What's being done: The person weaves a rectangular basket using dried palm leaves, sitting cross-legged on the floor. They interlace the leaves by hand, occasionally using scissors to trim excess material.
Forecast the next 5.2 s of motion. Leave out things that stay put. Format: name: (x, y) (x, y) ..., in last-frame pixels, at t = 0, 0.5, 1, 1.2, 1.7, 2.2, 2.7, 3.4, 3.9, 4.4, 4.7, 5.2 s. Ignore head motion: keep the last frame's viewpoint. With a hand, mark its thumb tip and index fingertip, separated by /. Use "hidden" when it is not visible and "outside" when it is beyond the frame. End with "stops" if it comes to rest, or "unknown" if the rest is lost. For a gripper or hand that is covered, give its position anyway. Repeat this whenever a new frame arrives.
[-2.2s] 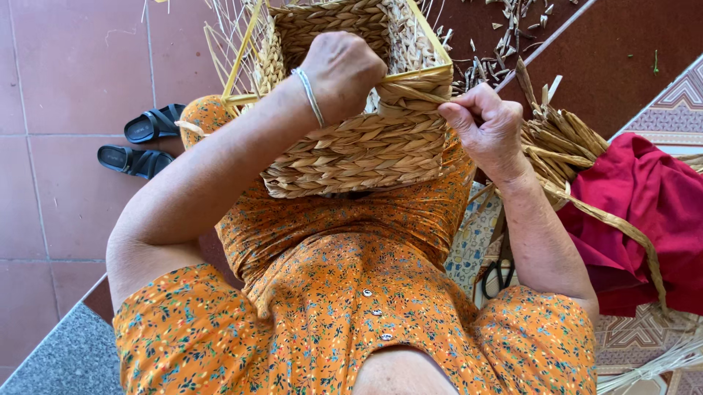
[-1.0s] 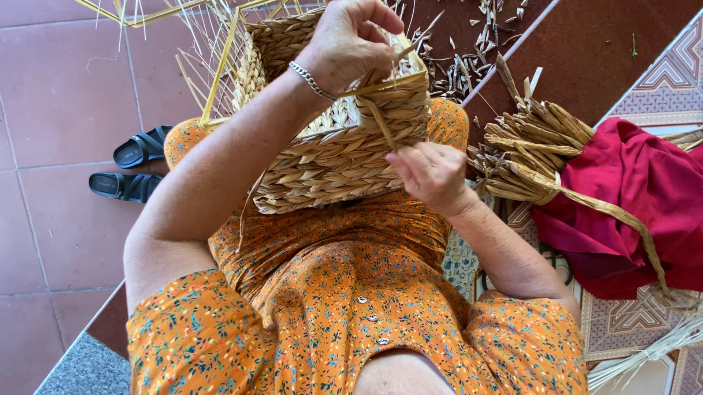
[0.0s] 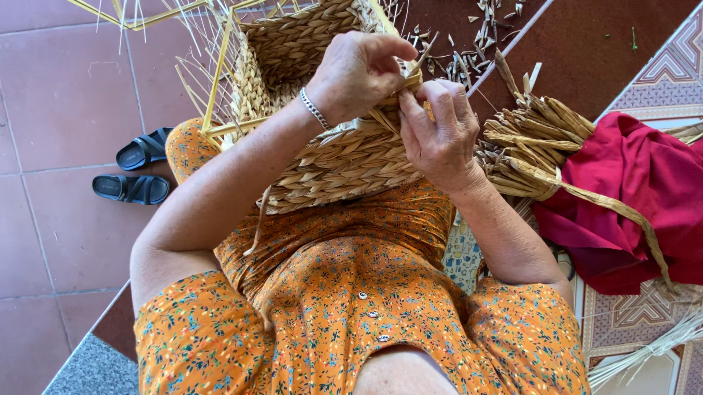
rectangular woven basket: (327, 104) (327, 103) (327, 104) (331, 100) (336, 97) (339, 89) (330, 93) (325, 98) (323, 100) (317, 98) (317, 89) (317, 95)
left hand: (398, 77)/(408, 61) (408, 29)/(406, 47) (393, 52)/(388, 18) (375, 96)/(372, 84) (394, 80)/(395, 77) (391, 70)/(393, 74) (385, 72)/(383, 76) (374, 85)/(384, 66) (382, 78)/(385, 69) (383, 114)/(385, 75) (388, 82)/(378, 63) (382, 69)/(363, 67)
right hand: (401, 104)/(403, 90) (396, 93)/(406, 92) (413, 86)/(410, 91) (414, 96)/(414, 98) (424, 91)/(424, 73) (432, 108)/(463, 100) (539, 185)/(553, 169) (452, 134)/(478, 98) (404, 107)/(408, 86) (395, 87)/(392, 78) (401, 71)/(410, 59) (400, 85)/(419, 92)

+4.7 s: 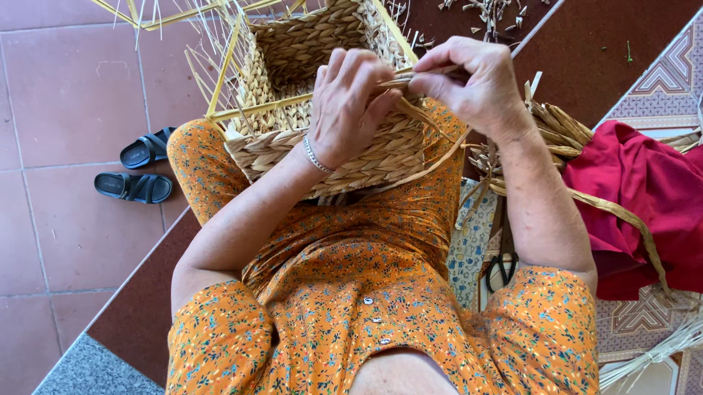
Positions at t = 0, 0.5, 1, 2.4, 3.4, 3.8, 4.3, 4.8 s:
rectangular woven basket: (327, 97) (326, 103) (328, 109) (324, 110) (319, 117) (317, 114) stops
left hand: (398, 90)/(389, 73) (391, 78)/(373, 76) (391, 69)/(381, 73) (383, 98)/(386, 95) (377, 104)/(390, 96) (378, 92)/(382, 90) (378, 92)/(377, 88) (383, 88)/(382, 75)
right hand: (410, 81)/(419, 69) (407, 95)/(425, 102) (474, 98)/(500, 87) (396, 113)/(396, 110) (396, 121)/(390, 106) (411, 91)/(405, 84) (398, 92)/(397, 83) (402, 96)/(395, 83)

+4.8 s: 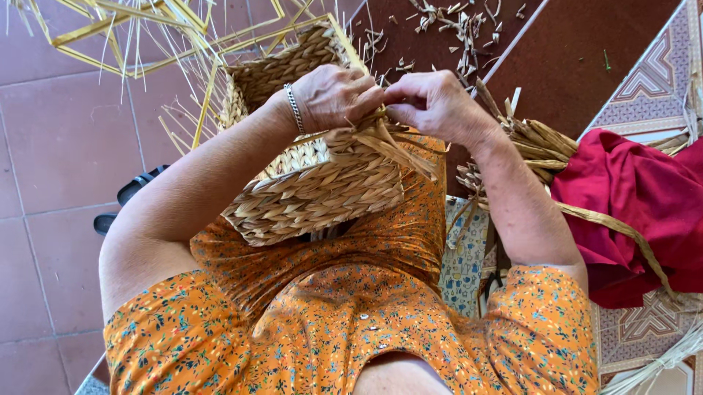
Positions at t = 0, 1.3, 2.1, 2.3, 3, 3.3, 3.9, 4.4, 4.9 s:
rectangular woven basket: (311, 132) (311, 133) (289, 128) (269, 119) (346, 90) (355, 84) (345, 77) (337, 80) (339, 83)
left hand: (371, 106)/(369, 95) (371, 147)/(360, 129) (380, 95)/(362, 111) (310, 70)/(304, 93) (203, 98)/(207, 102) (242, 104)/(241, 104) (246, 107)/(226, 81) (246, 132)/(242, 103) (261, 117)/(262, 102)

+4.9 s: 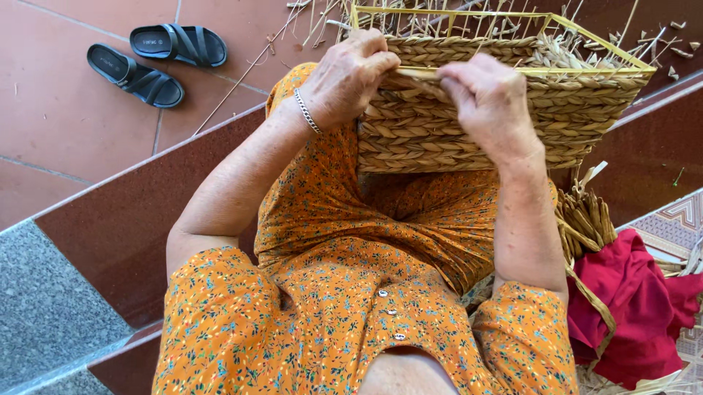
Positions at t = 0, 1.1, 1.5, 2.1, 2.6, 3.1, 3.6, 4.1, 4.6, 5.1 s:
rectangular woven basket: (489, 99) (486, 95) (484, 95) (482, 100) (482, 102) (480, 103) (482, 103) (483, 106) (481, 109) (476, 119)
left hand: (378, 77)/(392, 64) (377, 57)/(378, 53) (375, 81)/(386, 69) (395, 89)/(401, 75) (395, 75)/(396, 74) (396, 78)/(396, 74) (393, 66)/(401, 63) (403, 82)/(418, 80) (418, 88)/(416, 80) (399, 79)/(397, 71)
right hand: (438, 82)/(436, 72) (426, 79)/(439, 82) (405, 113)/(417, 97) (424, 63)/(441, 65) (420, 67)/(438, 74) (423, 82)/(446, 91) (428, 101)/(453, 88) (438, 96)/(446, 92) (434, 82)/(451, 85) (427, 95)/(443, 108)

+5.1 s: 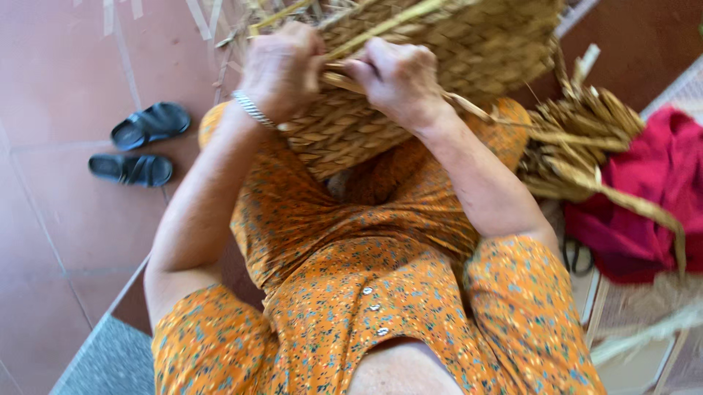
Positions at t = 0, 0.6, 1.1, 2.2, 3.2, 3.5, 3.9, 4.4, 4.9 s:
rectangular woven basket: (412, 60) (384, 88) (378, 86) (379, 91) (409, 50) (408, 47) (407, 42) stops
long dried palm leaf strip: hidden hidden hidden hidden (481, 84) (470, 77) (466, 72) (460, 51) (491, 41)
left hand: (318, 60)/(311, 54) (277, 76)/(276, 76) (280, 79)/(276, 80) (277, 77)/(276, 80) (322, 67)/(315, 61) (319, 74)/(315, 67) (321, 79)/(318, 66) (318, 46)/(317, 25) (319, 42)/(330, 23)
right hand: (346, 63)/(371, 67) (417, 116)/(437, 114) (472, 153)/(472, 138) (529, 136)/(527, 132) (343, 51)/(351, 50) (335, 52)/(345, 49) (331, 55)/(344, 50) (387, 45)/(386, 29) (385, 66)/(390, 57)

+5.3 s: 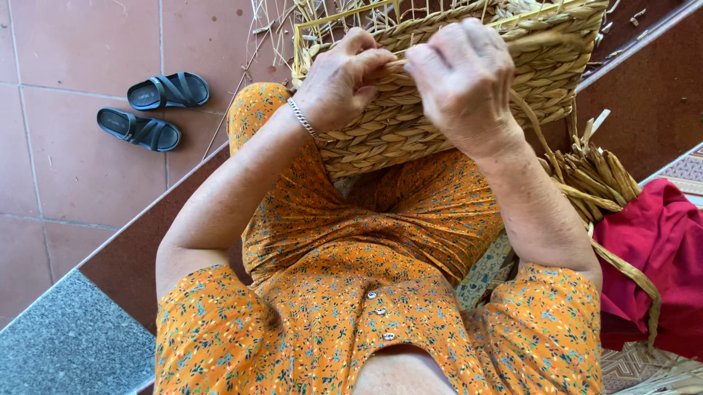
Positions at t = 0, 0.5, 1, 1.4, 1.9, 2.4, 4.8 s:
rectangular woven basket: (439, 79) (440, 76) (438, 79) (439, 81) (439, 79) (439, 76) (426, 120)
long dried palm leaf strip: (525, 110) (532, 71) (542, 63) (528, 57) (529, 81) (530, 87) hidden
left hand: (372, 83)/(386, 59) (375, 69)/(377, 62) (385, 53)/outside (390, 52)/(397, 42) (405, 80)/(406, 59) (390, 77)/(398, 66) (394, 73)/(396, 71)
right hand: (416, 59)/(424, 61) (403, 55)/(436, 47) (423, 68)/(447, 67) (436, 91)/(437, 68) (417, 43)/(431, 47) (419, 52)/(439, 48) (583, 196)/(590, 195)

